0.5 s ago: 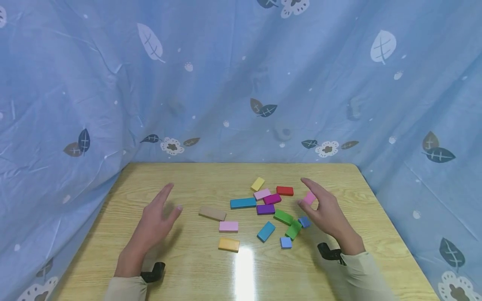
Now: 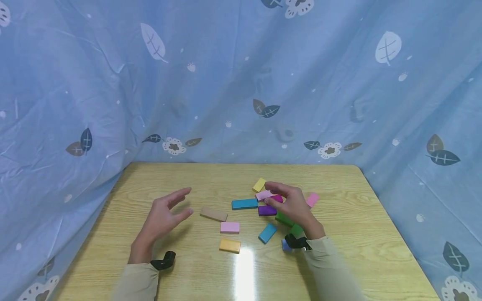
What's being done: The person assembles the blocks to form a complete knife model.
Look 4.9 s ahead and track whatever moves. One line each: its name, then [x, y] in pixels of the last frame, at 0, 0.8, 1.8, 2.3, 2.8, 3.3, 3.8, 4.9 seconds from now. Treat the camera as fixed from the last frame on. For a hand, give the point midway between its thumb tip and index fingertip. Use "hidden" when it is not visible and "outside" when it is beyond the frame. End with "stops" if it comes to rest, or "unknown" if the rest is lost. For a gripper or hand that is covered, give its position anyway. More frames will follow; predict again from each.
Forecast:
long tan wooden block: [214, 214] [214, 214] [214, 214] [201, 208] [186, 204] [202, 210] [209, 211] [210, 213]
long teal block: [245, 203] [245, 203] [241, 204] [238, 200] [227, 210] [236, 210] [244, 211] [236, 214]
purple block: [267, 211] [267, 211] [267, 211] [267, 211] [267, 211] [277, 208] [283, 205] [281, 208]
left hand: [192, 201] [205, 210] [207, 213] [192, 207] [177, 206] [193, 210] [202, 212] [202, 214]
right hand: [267, 195] [255, 199] [249, 201] [248, 200] [236, 210] [247, 210] [254, 213] [246, 214]

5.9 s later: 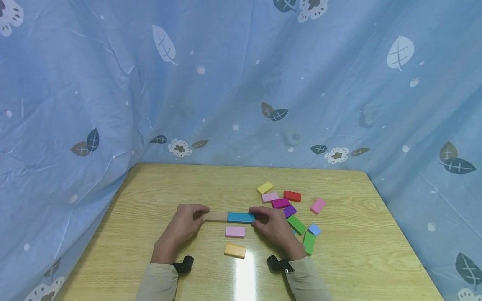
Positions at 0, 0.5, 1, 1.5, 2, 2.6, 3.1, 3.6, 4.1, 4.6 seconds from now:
light pink block: [235, 232] [235, 232] [235, 232] [235, 232] [235, 233] [237, 235] [259, 229] [270, 223] [267, 220] [265, 219]
right hand: [252, 218] [253, 217] [253, 225] [246, 233] [240, 235] [243, 234] [265, 229] [277, 223] [274, 221] [271, 219]

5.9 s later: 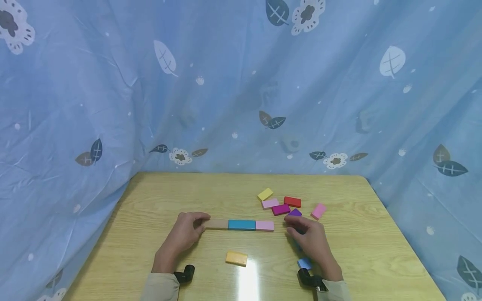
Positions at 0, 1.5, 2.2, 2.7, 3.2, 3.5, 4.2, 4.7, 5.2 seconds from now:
purple block: [294, 214] [300, 214] [308, 214] [297, 214] [282, 217] [286, 222] [285, 226] stops
right hand: [288, 226] [302, 214] [315, 216] [305, 215] [290, 217] [293, 221] [292, 226] stops

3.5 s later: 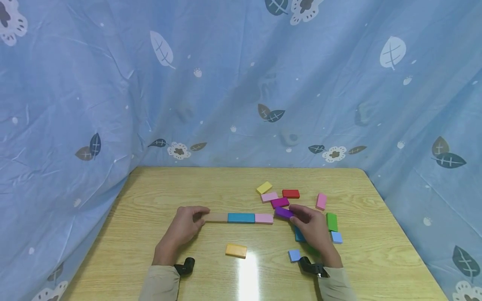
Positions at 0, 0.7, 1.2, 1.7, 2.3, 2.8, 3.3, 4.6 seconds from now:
short teal block: [300, 234] [300, 234] [300, 234] [300, 234] [300, 234] [305, 236] [308, 237] [303, 219]
right hand: [292, 213] [291, 218] [289, 219] [288, 219] [293, 220] [305, 221] [312, 233] [309, 220]

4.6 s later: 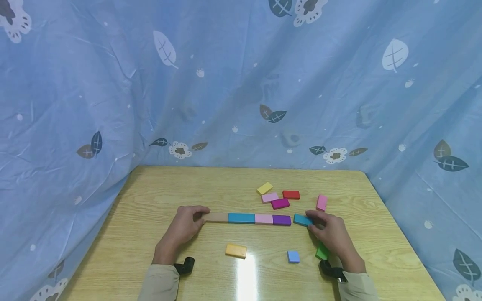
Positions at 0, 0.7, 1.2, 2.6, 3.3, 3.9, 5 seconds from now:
orange block: [236, 250] [236, 250] [236, 250] [236, 250] [236, 251] [248, 241] [268, 235]
right hand: [309, 221] [306, 221] [306, 221] [267, 242] [241, 255] [254, 243] [270, 237]

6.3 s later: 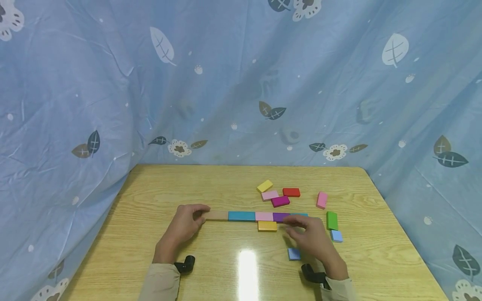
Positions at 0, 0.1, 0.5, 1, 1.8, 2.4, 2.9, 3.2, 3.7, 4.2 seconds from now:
green block: [323, 246] [323, 246] [323, 246] [320, 244] [320, 241] [319, 242] [297, 228] [269, 225] [249, 225] [249, 225]
right hand: [287, 227] [296, 228] [322, 237] [321, 237] [326, 241] [327, 243] [305, 231] [278, 227] [255, 226] [255, 226]

